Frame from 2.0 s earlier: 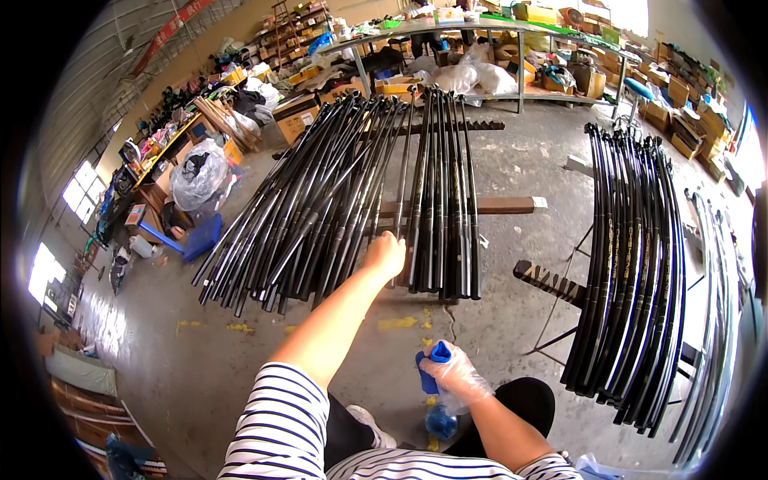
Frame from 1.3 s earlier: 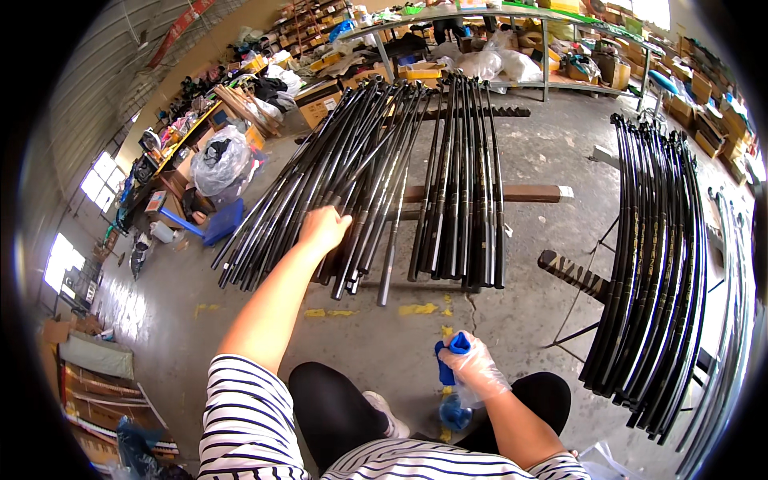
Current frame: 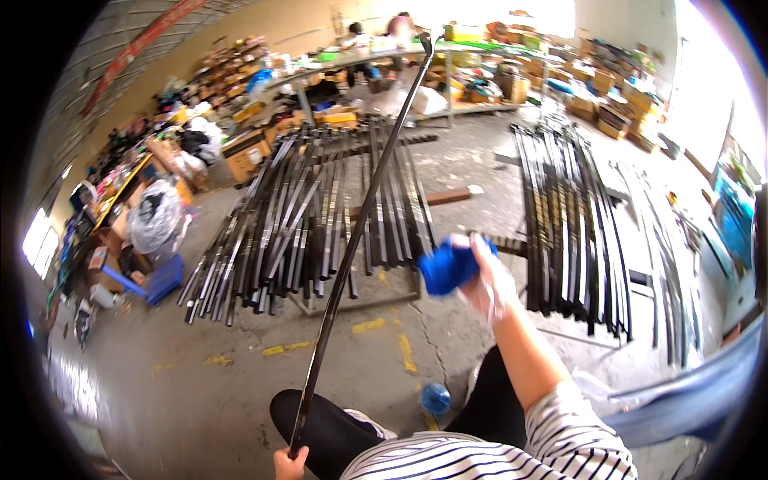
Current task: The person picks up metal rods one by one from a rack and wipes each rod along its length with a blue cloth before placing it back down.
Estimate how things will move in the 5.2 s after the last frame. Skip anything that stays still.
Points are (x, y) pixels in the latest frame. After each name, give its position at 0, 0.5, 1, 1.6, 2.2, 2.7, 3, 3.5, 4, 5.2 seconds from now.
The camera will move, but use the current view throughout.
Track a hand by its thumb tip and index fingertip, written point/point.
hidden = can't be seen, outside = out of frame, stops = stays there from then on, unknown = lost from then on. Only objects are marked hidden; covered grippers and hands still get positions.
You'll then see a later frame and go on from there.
blue cloth: (449, 266) (550, 124) (542, 101) (361, 377) (393, 357) (423, 327) (416, 329) (414, 331) (415, 329) (435, 334)
black metal rod: (358, 234) (443, 304) (437, 291) (384, 183) (339, 170) (365, 183) (369, 186) (369, 197) stops
black metal rod: (296, 221) (296, 221) (296, 221) (296, 221) (296, 221) (296, 221) (296, 221) (296, 221) (310, 211) (304, 226)
left hand: (306, 445)/(300, 457) (276, 471)/(274, 473) (303, 449)/(295, 459) (320, 353)/(370, 343) (394, 317)/(395, 310) (372, 241)/(359, 249) (375, 239)/(363, 246) (379, 236)/(363, 242) (304, 253)/(298, 265) (303, 357)/(299, 370)
right hand: (477, 239)/(460, 245) (557, 94)/(554, 99) (564, 73)/(535, 69) (352, 369)/(360, 359) (370, 359)/(372, 337) (415, 328)/(418, 322) (409, 331)/(413, 324) (408, 335)/(411, 324) (408, 332)/(412, 321) (423, 329)/(433, 324)

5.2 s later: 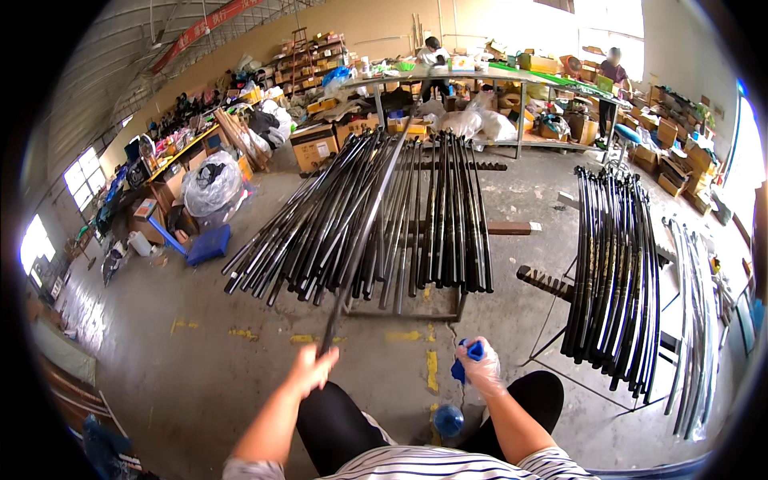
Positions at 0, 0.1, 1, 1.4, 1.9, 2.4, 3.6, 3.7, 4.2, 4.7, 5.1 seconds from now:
blue cloth: (468, 358) (469, 344) (616, 203) (615, 188) (652, 190) (427, 319) (416, 373) (424, 367) (459, 341) stops
black metal rod: (366, 228) (401, 232) (475, 340) (468, 337) (499, 348) (483, 242) (337, 184) (348, 182) (442, 198) (446, 209) (441, 213)
left hand: (337, 352)/(330, 363) (339, 390)/(328, 402) (262, 426)/(260, 432) (257, 422)/(254, 428) (283, 441)/(279, 439) (393, 431)/(379, 434) (410, 333)/(410, 335) (413, 314)/(409, 321) (454, 248)/(439, 256) (454, 259)/(444, 264) (459, 253)/(442, 249)
right hand: (458, 350)/(468, 348) (476, 327)/(475, 329) (629, 167)/(627, 176) (636, 163)/(631, 167) (675, 157)/(649, 153) (418, 295)/(436, 285) (396, 377)/(404, 370) (408, 373)/(413, 366) (455, 341)/(457, 337) stops

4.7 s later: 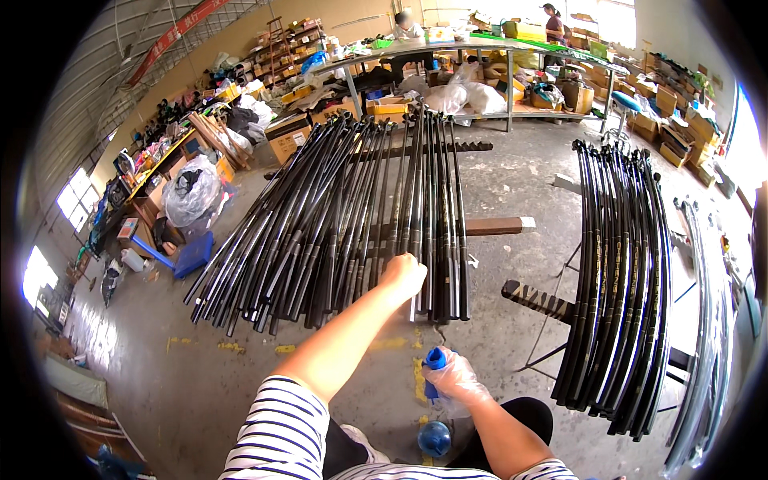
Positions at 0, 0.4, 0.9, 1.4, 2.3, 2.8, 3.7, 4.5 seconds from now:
blue cloth: (433, 366) (433, 366) (435, 368) (434, 364) (454, 300) (618, 181) (344, 409) (297, 472)
black metal rod: hidden hidden (372, 216) (367, 222) (404, 328) (388, 436) (459, 308) (350, 244)
left hand: (421, 272)/(410, 278) (426, 264)/(407, 259) (376, 269)/(364, 274) (368, 279)/(362, 289) outside (255, 473)/(252, 478) (334, 469)/(322, 474) (340, 452)/(328, 437)
right hand: (429, 366)/(432, 362) (428, 370)/(433, 364) (426, 368)/(433, 364) (424, 366)/(432, 362) (500, 273)/(479, 267) (650, 129)/(624, 136) (343, 385)/(370, 380) (288, 457)/(306, 458)

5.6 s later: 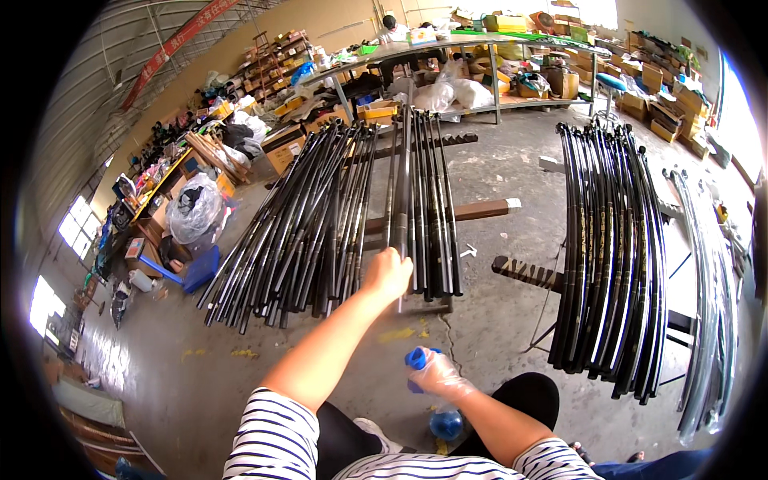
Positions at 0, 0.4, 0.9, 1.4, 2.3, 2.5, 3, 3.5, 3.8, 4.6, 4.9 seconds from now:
blue cloth: (416, 364) (417, 352) (417, 353) (422, 356) (428, 356) (431, 369) (513, 194) (619, 132) (628, 122) (338, 426) (341, 415)
black metal rod: hidden hidden hidden (328, 220) (307, 215) (302, 230) (424, 343) (395, 422) (389, 435) (407, 234) (410, 248)
left hand: (409, 258)/(393, 265) (466, 251)/(453, 254) (403, 248)/(388, 247) (331, 271)/(323, 282) (299, 291)/(295, 304) (309, 381)/(303, 394) (314, 466)/(307, 469) (277, 464)/(275, 466) (282, 475)/(278, 475) (377, 441)/(379, 430) (368, 449)/(368, 437)
right hand: (410, 370)/(416, 360) (404, 361)/(410, 353) (407, 360)/(414, 353) (412, 361)/(420, 355) (417, 360)/(425, 357) (424, 359)/(426, 357) (574, 158)/(552, 165) (636, 89)/(617, 88) (655, 84)/(628, 76) (328, 420)/(345, 419) (333, 408)/(357, 403)

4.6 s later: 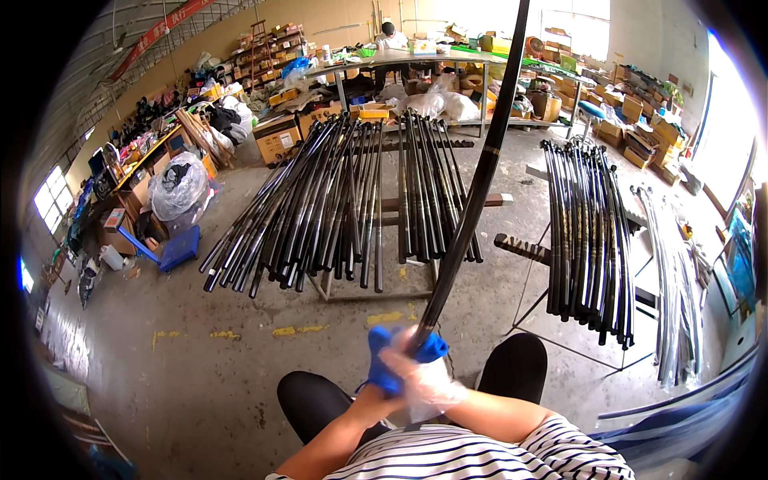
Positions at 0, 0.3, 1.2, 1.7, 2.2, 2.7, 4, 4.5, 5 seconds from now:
blue cloth: (396, 358) (414, 333) (415, 348) (439, 320) (438, 316) (437, 321) stops
black metal rod: (482, 180) (496, 182) (335, 148) (395, 175) (397, 187) (396, 194) stops
left hand: (410, 388)/(409, 380) (406, 395)/(405, 382) (394, 277)/(394, 288) (395, 228)/(385, 239) (395, 227)/(384, 236) (349, 255)/(336, 246) (291, 248)/(278, 251) (298, 242)/(288, 247) (243, 277)/(237, 274)
right hand: (385, 353)/(404, 349) (409, 325)/(428, 321) (404, 355)/(405, 350) (430, 323)/(431, 320) (429, 320)/(430, 316) (427, 325)/(430, 322) (430, 322)/(433, 322) (428, 322)/(431, 322) (431, 328)/(437, 326)

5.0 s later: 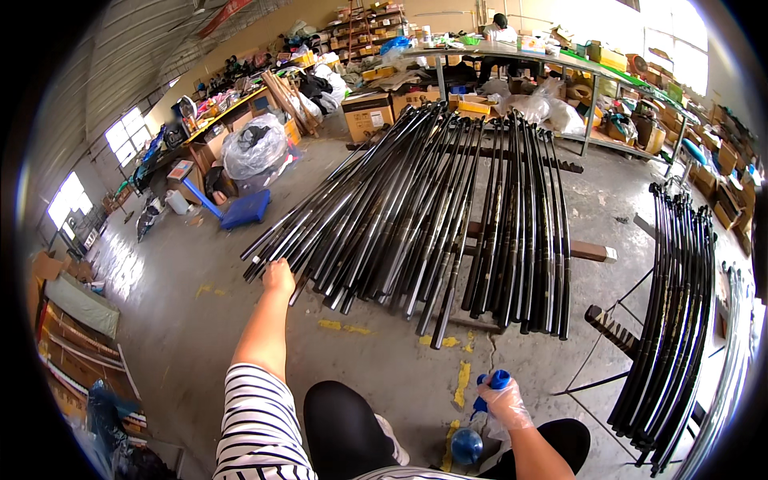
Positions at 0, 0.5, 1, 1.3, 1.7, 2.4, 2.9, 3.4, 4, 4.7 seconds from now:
blue cloth: (493, 385) (492, 385) (640, 298) (705, 271) (730, 293) (412, 434) (392, 439) (420, 457) (606, 467) (656, 470)
black metal rod: (338, 199) (347, 193) (518, 314) (557, 384) (559, 367) (403, 204) (260, 330) (294, 381) (649, 358) hidden
left hand: (289, 271)/(284, 266) (288, 301)/(277, 303) (290, 443)/(282, 444) (266, 435)/(260, 433) (280, 438)/(270, 437) (399, 437)/(402, 432) (375, 435)/(379, 423) (332, 399)/(346, 400) (468, 464)/(467, 441) (388, 376)/(381, 373)
right hand: (480, 387)/(487, 386) (479, 384)/(482, 383) (681, 299)/(661, 281) (727, 255)/(723, 260) unknown

